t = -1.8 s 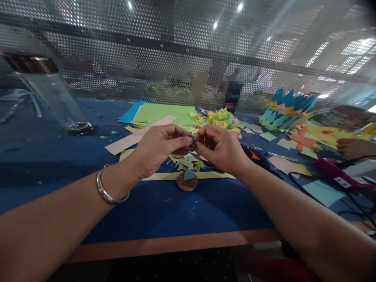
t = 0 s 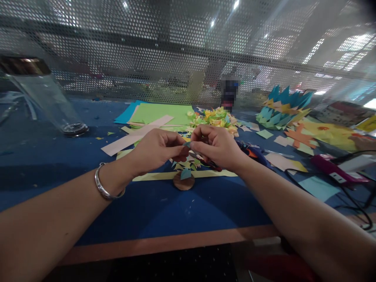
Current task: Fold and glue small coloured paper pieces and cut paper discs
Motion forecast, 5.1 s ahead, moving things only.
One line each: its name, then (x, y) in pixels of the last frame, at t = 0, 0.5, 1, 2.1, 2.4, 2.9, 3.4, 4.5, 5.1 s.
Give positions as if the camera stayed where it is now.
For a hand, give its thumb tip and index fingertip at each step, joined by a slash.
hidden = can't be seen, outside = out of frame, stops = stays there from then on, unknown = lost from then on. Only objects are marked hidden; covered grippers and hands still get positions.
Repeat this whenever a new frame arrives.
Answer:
small blue paper petal: (186, 174) (188, 173) (185, 142) (184, 138) (184, 139) (187, 138) (189, 134) (185, 135) (185, 137)
left hand: (192, 149)/(190, 154) (186, 176)/(186, 173) (189, 150)/(187, 144) (186, 145)/(182, 137) (187, 147)/(184, 137) (189, 147)/(186, 136) (191, 145)/(186, 132) (195, 140)/(181, 133) (187, 144)/(180, 132)
right hand: (190, 147)/(195, 146) (193, 142)/(199, 143) (193, 142)/(198, 143) (190, 144)/(193, 146) (190, 143)/(193, 145) (191, 142)/(196, 142) (189, 142)/(196, 140) (186, 140)/(193, 140) (190, 135)/(196, 142)

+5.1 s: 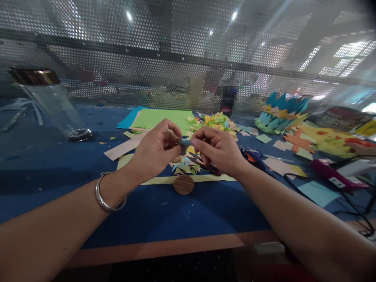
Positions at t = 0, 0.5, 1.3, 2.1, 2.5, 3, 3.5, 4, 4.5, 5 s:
small folded blue paper flower: (186, 143) (186, 142) (185, 143) (192, 153) (193, 156) (194, 156) (194, 157) (193, 155) (183, 141) (184, 145)
small blue paper petal: (185, 143) (186, 142) (185, 143) (192, 151) (193, 154) (195, 154) (194, 154) (194, 153) (183, 139) (184, 142)
blue hot glue gun: (253, 158) (253, 158) (253, 157) (269, 152) (239, 163) (237, 172) (239, 176) (240, 177) (248, 160) (251, 148)
left hand: (187, 149)/(180, 138) (182, 150)/(184, 146) (185, 148)/(181, 146) (189, 157)/(186, 154) (188, 159)/(187, 157) (187, 161)/(188, 159) (187, 160)/(187, 159) (187, 158)/(187, 158) (186, 142)/(181, 137) (188, 146)/(182, 140)
right hand: (190, 141)/(196, 147) (194, 137)/(198, 144) (262, 168)/(266, 165) (280, 164)/(261, 165) (233, 178)/(233, 192) (225, 185)/(236, 206) (225, 189)/(235, 205) (227, 189)/(234, 206) (235, 170)/(245, 194) (244, 144)/(244, 155)

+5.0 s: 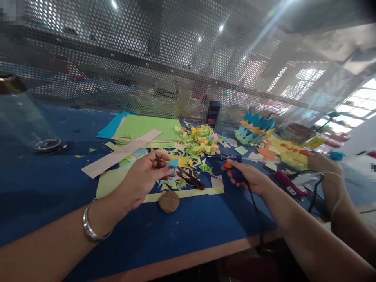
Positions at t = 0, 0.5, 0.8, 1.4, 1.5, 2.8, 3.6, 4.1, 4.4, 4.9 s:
small folded blue paper flower: (173, 165) (178, 174) (174, 171) (175, 173) (176, 173) (178, 174) (178, 173) (178, 170) stops
small blue paper petal: (173, 163) (177, 172) (174, 170) (175, 171) (176, 171) (178, 174) (178, 173) (178, 170) stops
blue hot glue gun: (231, 164) (229, 169) (227, 173) stops
left hand: (176, 168)/(171, 160) (181, 179)/(175, 170) (177, 178)/(172, 170) (179, 175)/(174, 170) (179, 175)/(175, 170) (179, 175)/(178, 170) (179, 177)/(175, 171) (180, 167)/(176, 157) (178, 166)/(173, 156) (181, 167)/(179, 163)
right hand: (226, 161)/(225, 170) (200, 172)/(203, 174) (179, 176)/(182, 176) (182, 177)/(183, 175) (183, 175)/(183, 175) stops

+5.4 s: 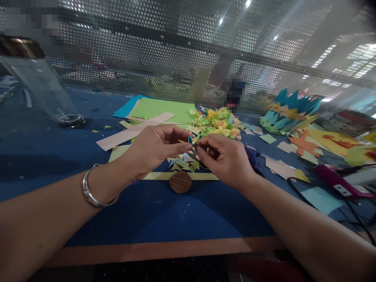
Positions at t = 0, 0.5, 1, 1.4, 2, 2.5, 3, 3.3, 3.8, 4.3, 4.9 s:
small folded blue paper flower: (192, 143) (193, 143) (193, 142) (191, 143) (188, 143) (187, 140) (184, 136) (185, 138) (189, 145) (190, 150) (190, 154)
small blue paper petal: (190, 140) (192, 142) (192, 141) (190, 143) (188, 142) (187, 140) (184, 136) (185, 138) (189, 145) (190, 150) (190, 154)
blue hot glue gun: (252, 157) (252, 157) (252, 157) (252, 157) (252, 157) (245, 153) (247, 153) (267, 141) (275, 142) (249, 154) (240, 161)
thin wooden toothpick: hidden hidden (179, 141) (178, 140) (175, 135) (173, 131) (172, 130) (172, 130) (175, 134) (179, 138) hidden
left hand: (195, 147)/(193, 137) (195, 144)/(197, 137) (194, 148)/(197, 136) (191, 147)/(196, 137) (185, 140)/(189, 138) (186, 142)/(181, 133) (181, 137)/(179, 130) (183, 138)/(178, 131) (187, 145)/(183, 136) (186, 149)/(185, 140) (188, 153)/(190, 150)
right hand: (199, 150)/(197, 153) (200, 149)/(198, 153) (201, 149)/(200, 153) (200, 151)/(199, 154) (196, 156)/(195, 158) (247, 156)/(253, 158) (252, 157)/(257, 160) (273, 149)/(272, 153) (282, 148)/(269, 150) (238, 166)/(246, 187) (225, 174)/(249, 198)

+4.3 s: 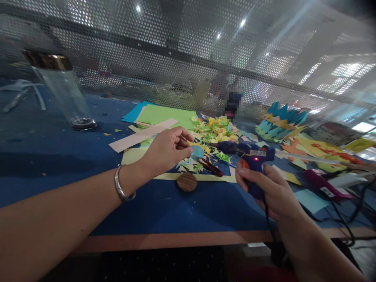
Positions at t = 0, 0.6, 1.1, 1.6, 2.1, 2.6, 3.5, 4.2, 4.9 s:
blue hot glue gun: (248, 156) (240, 162) (240, 164) (248, 159) (257, 155) (256, 156) (253, 157) stops
left hand: (194, 151)/(193, 143) (196, 154)/(197, 152) (195, 156)/(197, 154) (195, 157)/(196, 154) (193, 149)/(195, 150) (193, 144)/(192, 145) (196, 145)/(193, 147) (201, 149)/(193, 152) (197, 147)/(192, 152)
right hand: (239, 166)/(245, 185) (227, 174)/(248, 194) (228, 174)/(248, 193) (235, 170)/(248, 190) (248, 157)/(250, 165) unknown

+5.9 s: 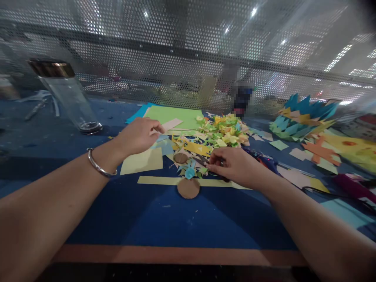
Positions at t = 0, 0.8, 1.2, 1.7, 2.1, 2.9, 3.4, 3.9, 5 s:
dark red-handled scissors: (209, 164) (219, 149) (218, 145) (205, 146) (204, 147) stops
pale yellow paper sheet: (142, 161) (148, 159) (152, 157) (177, 155) (177, 155) (179, 156) (179, 158) (180, 163) (183, 167)
right hand: (209, 166)/(214, 169) (218, 149)/(220, 152) (215, 142)/(215, 139) (204, 152)/(211, 162) (204, 154)/(215, 165) (204, 154)/(219, 168) stops

